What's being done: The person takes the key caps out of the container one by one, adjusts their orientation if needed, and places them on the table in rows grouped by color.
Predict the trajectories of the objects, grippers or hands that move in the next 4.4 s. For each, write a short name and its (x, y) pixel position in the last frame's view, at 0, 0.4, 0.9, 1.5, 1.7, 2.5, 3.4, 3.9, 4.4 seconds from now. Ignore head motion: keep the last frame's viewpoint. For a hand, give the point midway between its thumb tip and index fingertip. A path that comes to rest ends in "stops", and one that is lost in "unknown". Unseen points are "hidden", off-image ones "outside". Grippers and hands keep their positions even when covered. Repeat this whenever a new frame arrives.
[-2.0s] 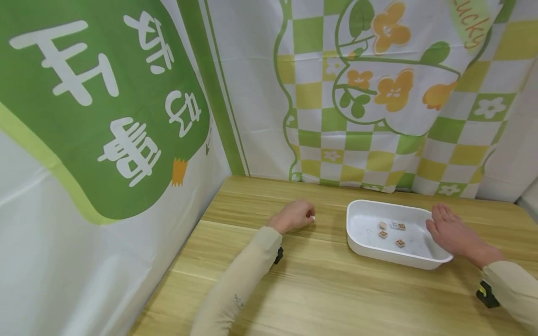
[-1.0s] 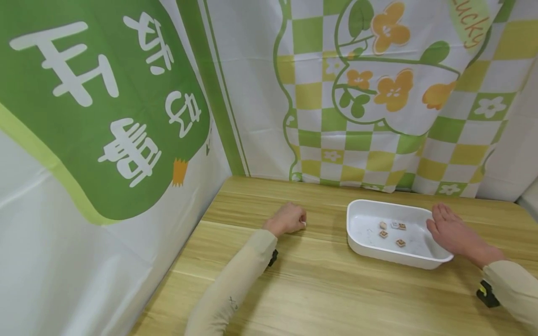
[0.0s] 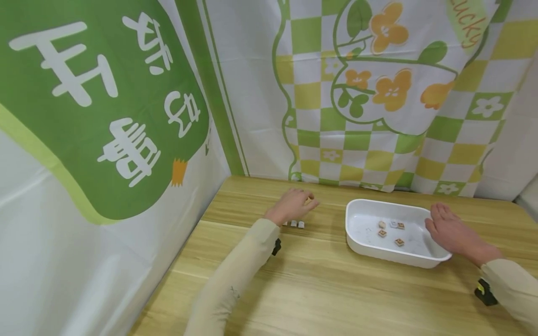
left hand: (308, 199) (319, 200) (338, 201) (361, 206) (366, 211) (385, 218) (386, 222) (384, 227) (383, 228)

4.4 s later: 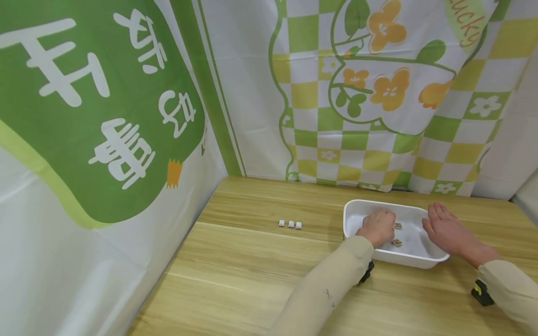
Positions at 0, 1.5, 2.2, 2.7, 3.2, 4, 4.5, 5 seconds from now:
white keycap: hidden (389, 219) (373, 206) (363, 201) (346, 197) (328, 212) (317, 220) (311, 224)
left hand: (380, 228) (378, 219) (365, 206) (356, 201) (339, 197) (320, 212) (309, 220) (303, 225)

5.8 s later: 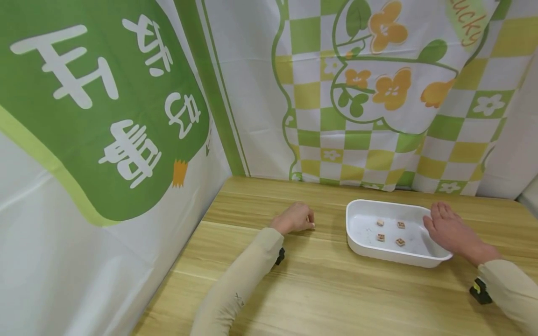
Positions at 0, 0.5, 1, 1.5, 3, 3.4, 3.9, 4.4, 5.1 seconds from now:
left hand: (305, 224) (313, 209) (330, 203) (349, 204) (374, 216) (373, 218) (370, 221) stops

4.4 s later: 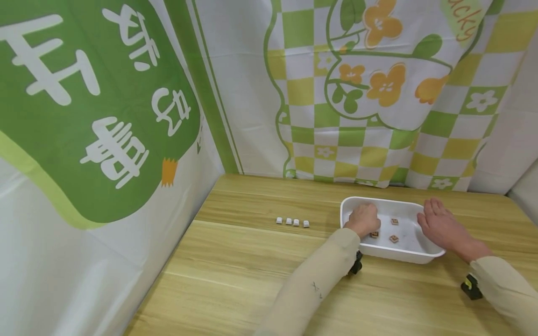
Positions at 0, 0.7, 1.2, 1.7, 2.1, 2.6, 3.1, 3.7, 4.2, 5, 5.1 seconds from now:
beige keycap: hidden hidden (377, 212) (367, 208) (356, 201) (336, 202) (317, 207) (302, 214) (288, 222) (278, 228) (277, 229)
left hand: (364, 220) (362, 219) (366, 214) (358, 208) (348, 203) (328, 203) (310, 208) (294, 214) (280, 222) (271, 227) (271, 228)

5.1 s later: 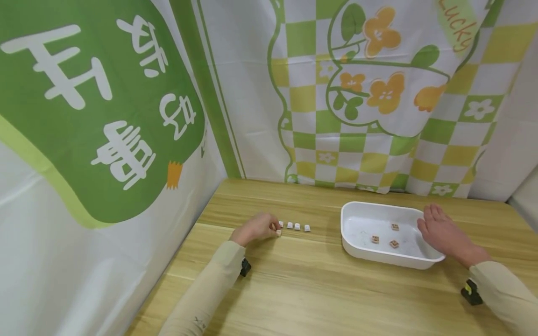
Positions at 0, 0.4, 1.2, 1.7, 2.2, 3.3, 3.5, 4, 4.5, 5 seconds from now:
left hand: (272, 231) (272, 232) (286, 210) (308, 209) (334, 207) (375, 217) (378, 220) (386, 218) stops

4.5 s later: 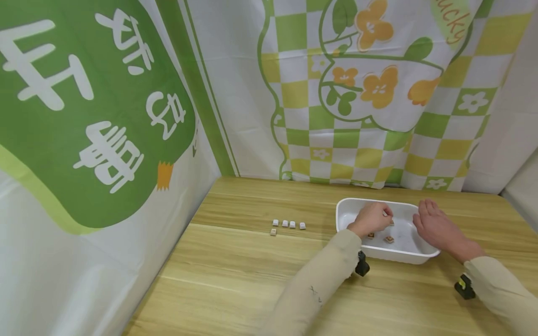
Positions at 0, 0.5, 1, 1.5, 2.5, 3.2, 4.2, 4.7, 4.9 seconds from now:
beige keycap: (391, 223) hidden hidden hidden hidden hidden (372, 206) (353, 197) (346, 198)
left hand: (381, 215) (381, 218) (381, 219) (380, 226) (381, 229) (373, 219) (363, 208) (347, 198) (339, 199)

